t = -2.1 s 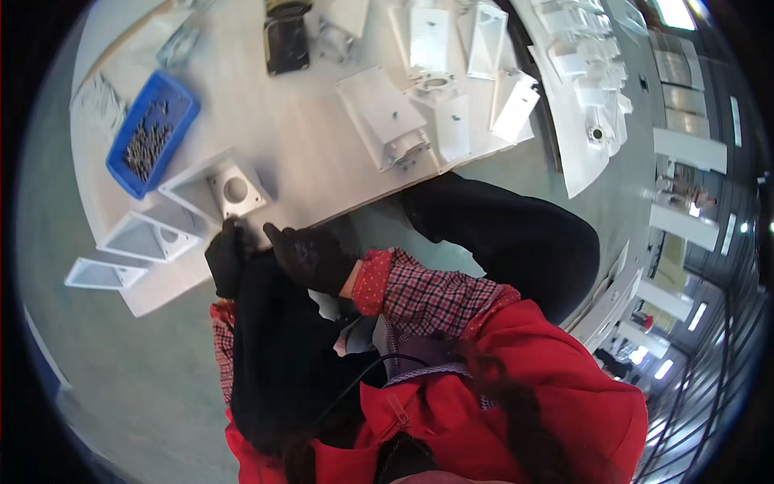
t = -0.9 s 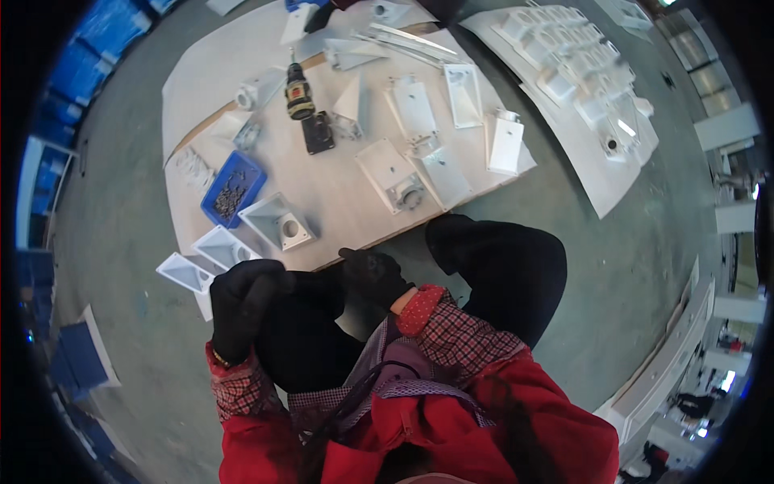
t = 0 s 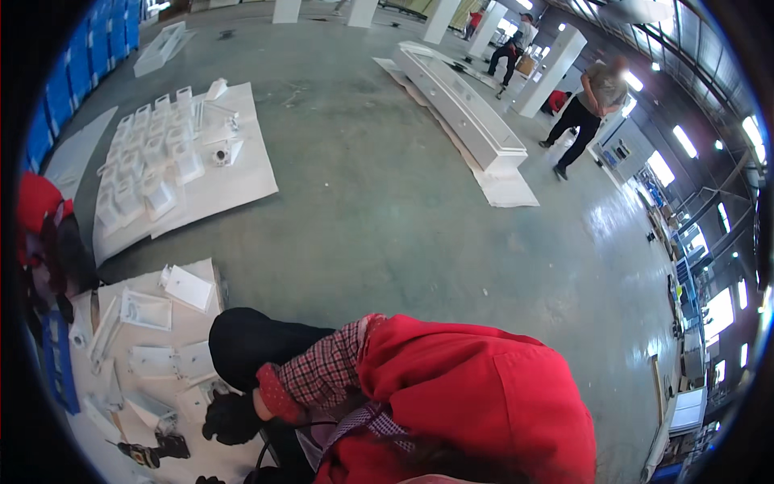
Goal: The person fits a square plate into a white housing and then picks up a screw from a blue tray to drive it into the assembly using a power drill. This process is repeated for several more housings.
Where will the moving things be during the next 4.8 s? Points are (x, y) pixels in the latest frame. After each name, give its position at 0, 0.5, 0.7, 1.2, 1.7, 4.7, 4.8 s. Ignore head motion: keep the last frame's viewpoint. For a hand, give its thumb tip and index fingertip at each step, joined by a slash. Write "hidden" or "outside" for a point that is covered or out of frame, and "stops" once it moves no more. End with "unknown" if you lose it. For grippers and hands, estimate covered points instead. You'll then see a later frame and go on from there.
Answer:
white wedge-shaped housing: hidden hidden hidden hidden (112, 439) (205, 439) (205, 439)
left hand: (214, 483)/(206, 476) outside outside outside outside outside outside
right hand: (224, 438)/(214, 437) (136, 379)/(136, 381) (102, 389)/(102, 391) (97, 408)/(93, 417) (110, 423)/(107, 429) outside outside

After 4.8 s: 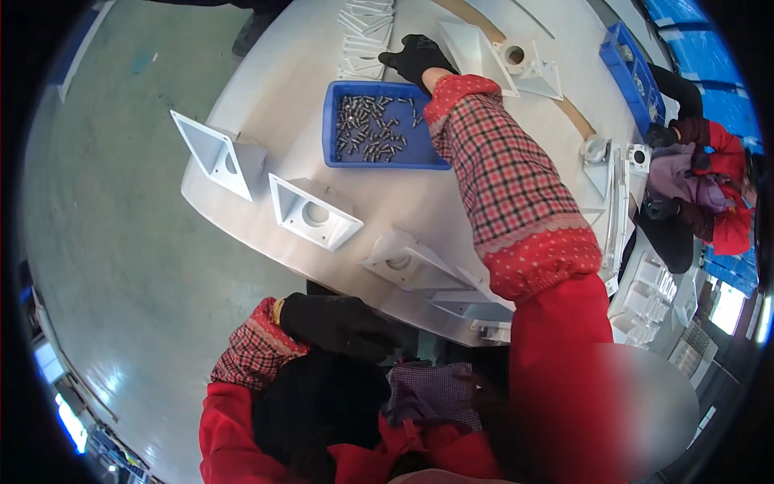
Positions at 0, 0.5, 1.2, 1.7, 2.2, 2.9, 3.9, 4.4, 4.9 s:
white square plate with round hole: hidden (391, 57) (480, 366) (452, 297) (460, 291) (459, 288) (459, 286) (460, 287) (463, 297)
left hand: (380, 359)/(402, 345) (384, 348)/(405, 335) (412, 347)/(412, 348) (431, 303)/(429, 319) (438, 293)/(435, 312) (434, 299)/(428, 300) (439, 290)/(430, 309) (439, 291)/(429, 310) (415, 330)/(413, 328)
right hand: (374, 56)/(396, 44) (413, 68)/(418, 65) (498, 370)/(490, 357) (450, 312)/(450, 304) (441, 319)/(448, 311) (432, 311)/(448, 296) (440, 311)/(451, 298) (441, 313)/(450, 299) (461, 335)/(467, 325)

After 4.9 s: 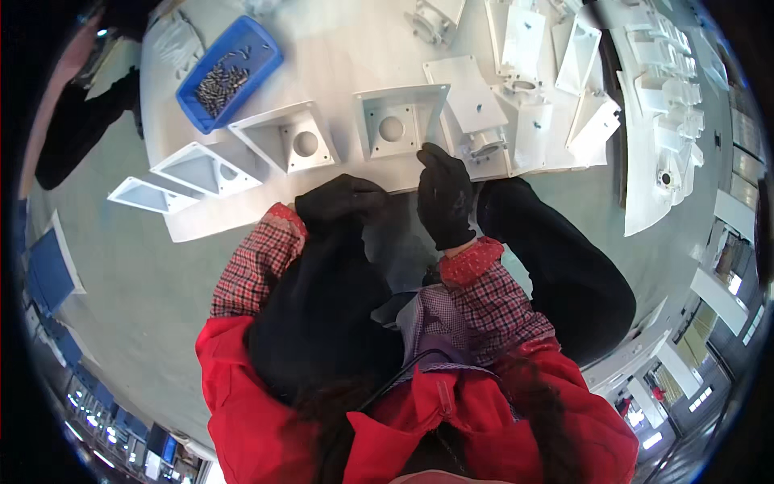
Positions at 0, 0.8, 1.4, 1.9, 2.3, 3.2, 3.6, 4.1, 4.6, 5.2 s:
yellow and black cordless drill: hidden (277, 15) (277, 15) outside outside hidden hidden hidden hidden hidden
small metal screws: hidden hidden hidden hidden hidden (188, 31) (124, 74) (121, 127) (136, 133) (143, 134)
left hand: (377, 198)/(386, 199) (181, 313)/(197, 290) (127, 256)/(133, 234) (223, 81)/(243, 61) (239, 86)/(247, 80) (186, 38)/(190, 27) (129, 79)/(132, 57) (127, 132)/(119, 92) (147, 140)/(131, 98) (152, 132)/(142, 91)
right hand: (430, 172)/(424, 156) (426, 234)/(424, 221) (429, 44)/(431, 7) (367, 38)/(355, 16) (355, 29)/(343, 9) outside outside outside outside outside

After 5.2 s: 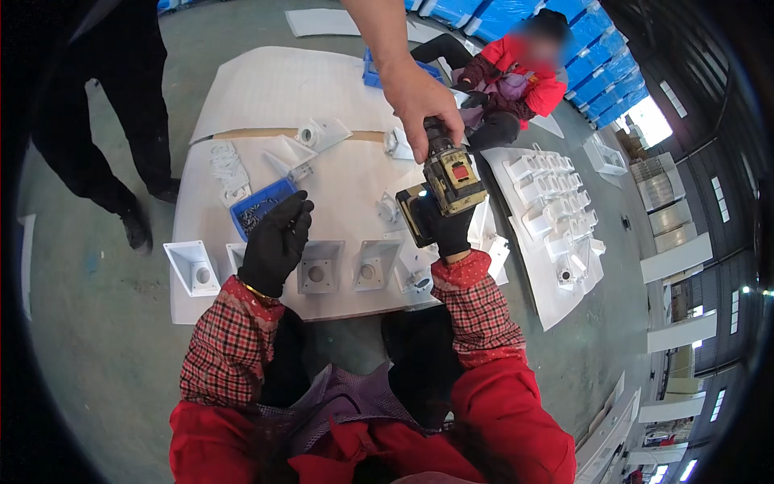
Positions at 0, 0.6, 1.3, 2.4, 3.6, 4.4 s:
yellow and black cordless drill: (449, 181) (470, 204) (459, 374) (449, 409) (212, 253) (205, 247)
small metal screws: (294, 218) (276, 232) (252, 252) (227, 314) (228, 261) hidden
left hand: (303, 219)/(302, 200) (299, 226)/(300, 201) (238, 255)/(248, 258) (212, 316)/(226, 312) (232, 265)/(236, 264) (242, 264)/(248, 266)
right hand: (415, 200)/(428, 173) (440, 222)/(442, 206) (438, 396)/(432, 367) (432, 429)/(431, 400) (228, 288)/(225, 273) (213, 279)/(223, 266)

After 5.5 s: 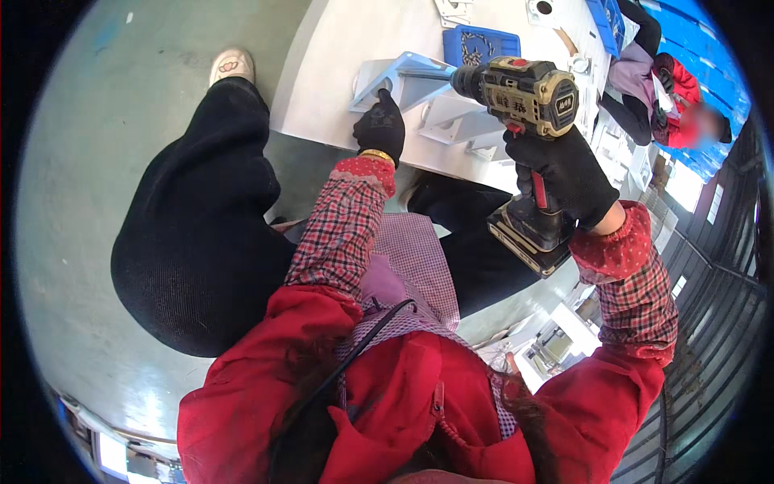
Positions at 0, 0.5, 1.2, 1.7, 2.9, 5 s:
yellow and black cordless drill: (527, 109) (528, 116) (528, 118) (554, 128) (547, 225) (490, 108)
left hand: (388, 108)/(380, 97) (393, 111)/(384, 102) (390, 108)/(381, 104) (390, 104)/(382, 94) (367, 90)/(379, 101) (371, 91)/(385, 86)
right hand: (517, 163)/(511, 142) (516, 167)/(509, 146) (518, 169)/(512, 149) (545, 187)/(540, 164) (527, 262)/(528, 229) (500, 166)/(490, 150)

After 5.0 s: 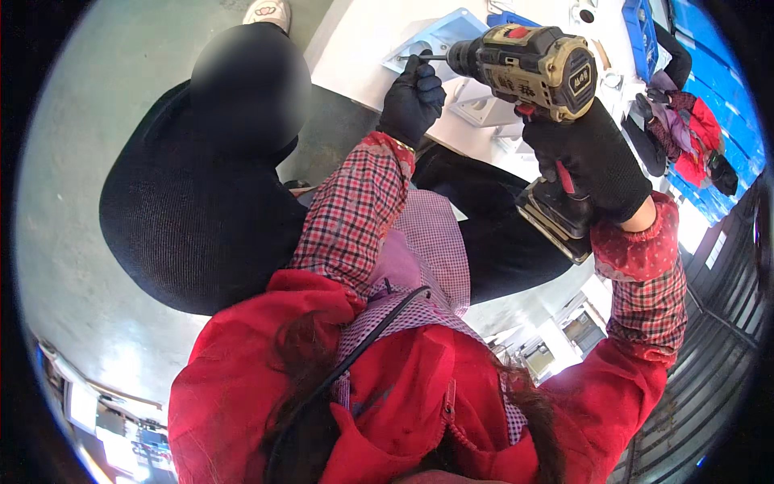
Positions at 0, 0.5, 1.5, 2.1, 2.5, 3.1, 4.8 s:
yellow and black cordless drill: (537, 82) (585, 167) (557, 190) (555, 171) (559, 167) (535, 156) (544, 232)
small metal screws: (418, 58) (415, 66) (413, 79) (422, 76) hidden hidden hidden
left hand: (407, 59)/(424, 56) (401, 69)/(416, 68) (402, 67)/(417, 76) (413, 77)/(423, 74) (423, 87)/(421, 88) (393, 67)/(390, 54) (539, 34)/(531, 30)
right hand: (539, 142)/(532, 123) (568, 213)/(569, 175) (537, 230)/(544, 195) (534, 228)/(534, 208) (542, 214)/(542, 197) (535, 204)/(534, 191) (535, 260)/(532, 231)

